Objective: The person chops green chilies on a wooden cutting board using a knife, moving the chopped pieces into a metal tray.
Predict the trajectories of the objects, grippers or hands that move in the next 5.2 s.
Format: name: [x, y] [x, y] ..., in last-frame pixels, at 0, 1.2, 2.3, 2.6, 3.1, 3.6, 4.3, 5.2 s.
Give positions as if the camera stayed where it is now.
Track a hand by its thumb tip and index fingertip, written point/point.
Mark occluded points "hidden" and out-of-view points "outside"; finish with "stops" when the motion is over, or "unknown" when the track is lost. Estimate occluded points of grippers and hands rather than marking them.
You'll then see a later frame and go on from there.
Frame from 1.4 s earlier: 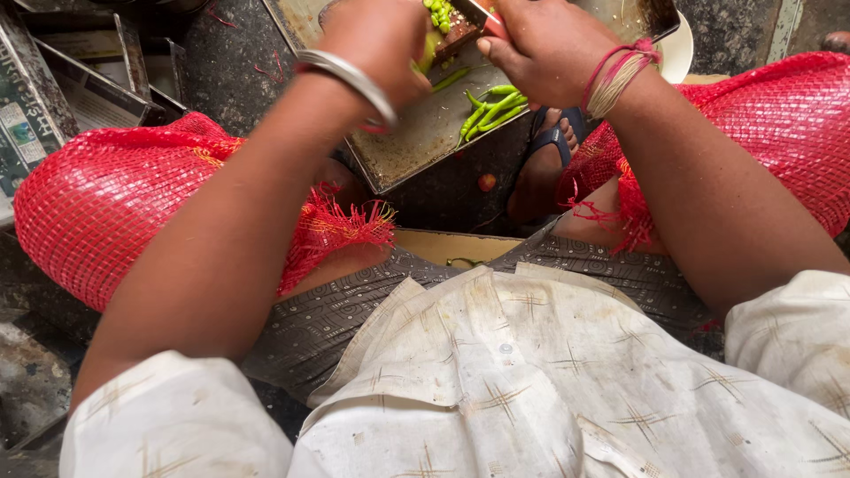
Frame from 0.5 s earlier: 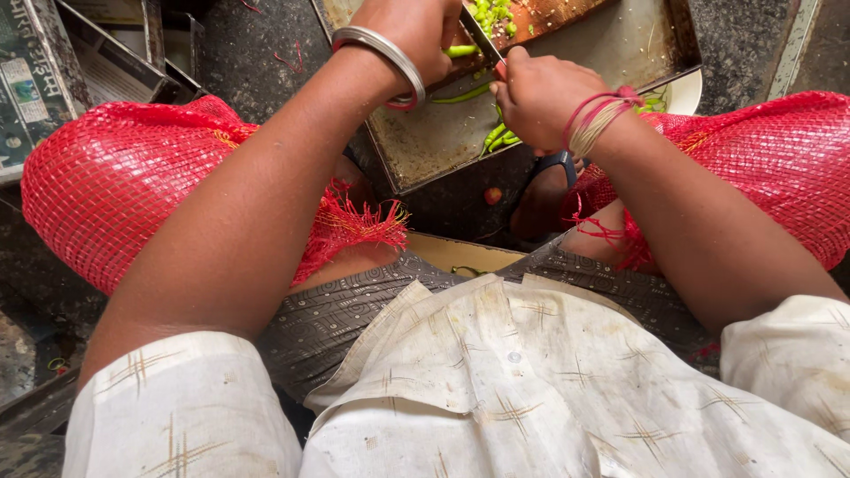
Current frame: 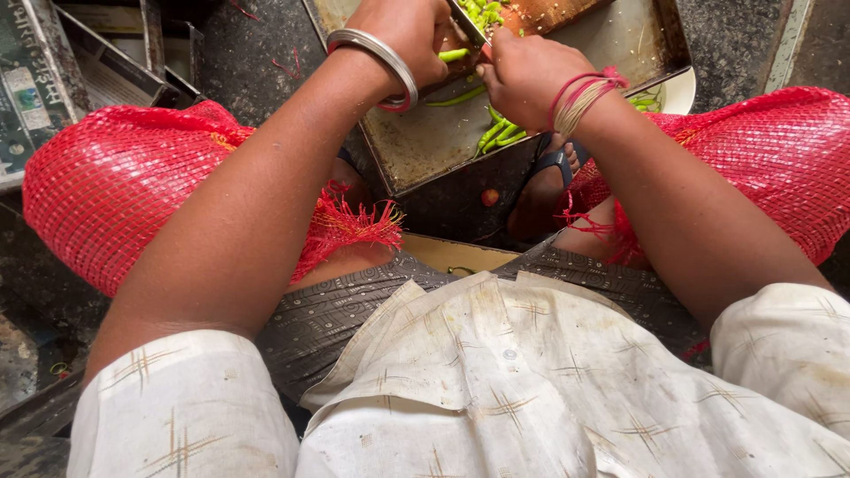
bunch of green chilies: [452, 54] [460, 42] [461, 47] [461, 44] hidden hidden [460, 40] [456, 50]
left hand: [437, 60]/[430, 44] [466, 52]/[449, 32] [460, 49]/[452, 42] [460, 51]/[451, 41] [452, 52]/[450, 45] [451, 40]/[447, 42] [451, 46]/[448, 40] [452, 62]/[440, 53]
right hand: [475, 66]/[498, 55] [491, 62]/[517, 60] [467, 64]/[492, 41] [479, 73]/[504, 81] [476, 70]/[497, 58] [471, 67]/[491, 62] [490, 76]/[514, 81] [472, 74]/[495, 71]

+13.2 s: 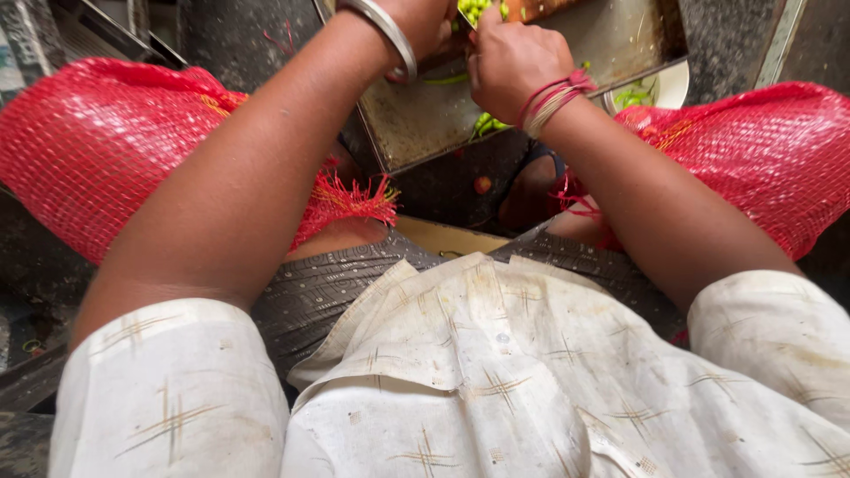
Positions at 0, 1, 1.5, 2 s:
red-handled knife: [467, 27] [472, 16] [468, 20] [482, 12]
left hand: [446, 33]/[439, 25] [452, 37]/[441, 31] [454, 22]/[438, 14] [458, 143]/[459, 141]
right hand: [470, 49]/[491, 35] [476, 46]/[488, 66] [468, 50]/[487, 46] [490, 43]/[502, 58]

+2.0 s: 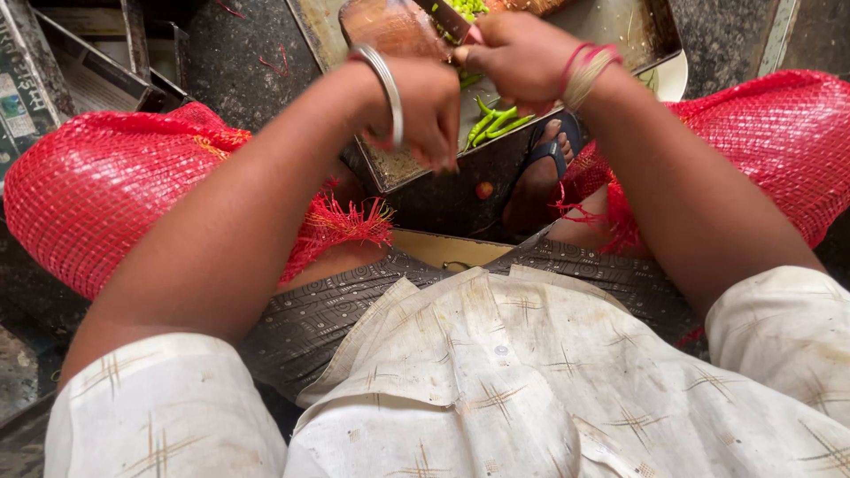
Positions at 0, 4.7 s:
left hand: [440, 152]/[441, 150] [382, 24]/[392, 6]
right hand: [462, 51]/[477, 64] outside

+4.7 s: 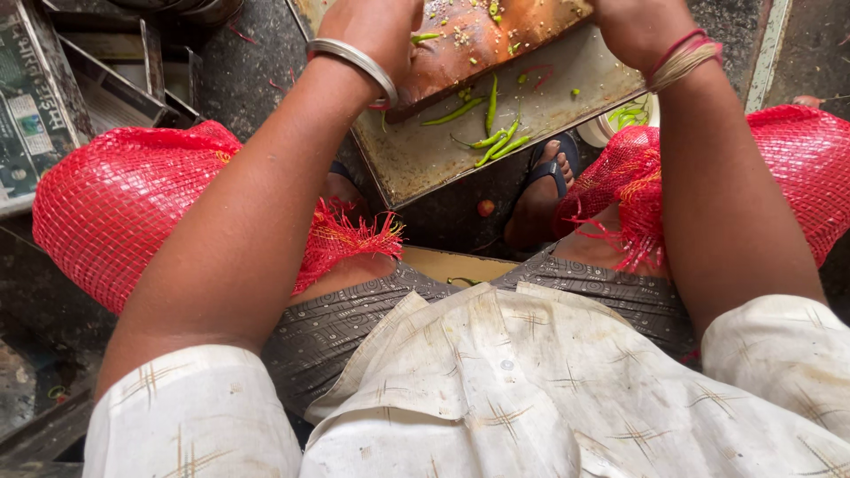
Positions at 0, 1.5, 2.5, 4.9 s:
bunch of green chilies: [422, 39] [421, 68] [415, 82] [432, 50]
left hand: [393, 42]/[404, 25] [429, 62]/[433, 40] [431, 65]/[436, 49] [418, 51]/[419, 43]
right hand: [601, 6]/[602, 5] [464, 73]/outside [450, 71]/[436, 3] [461, 99]/[447, 31]

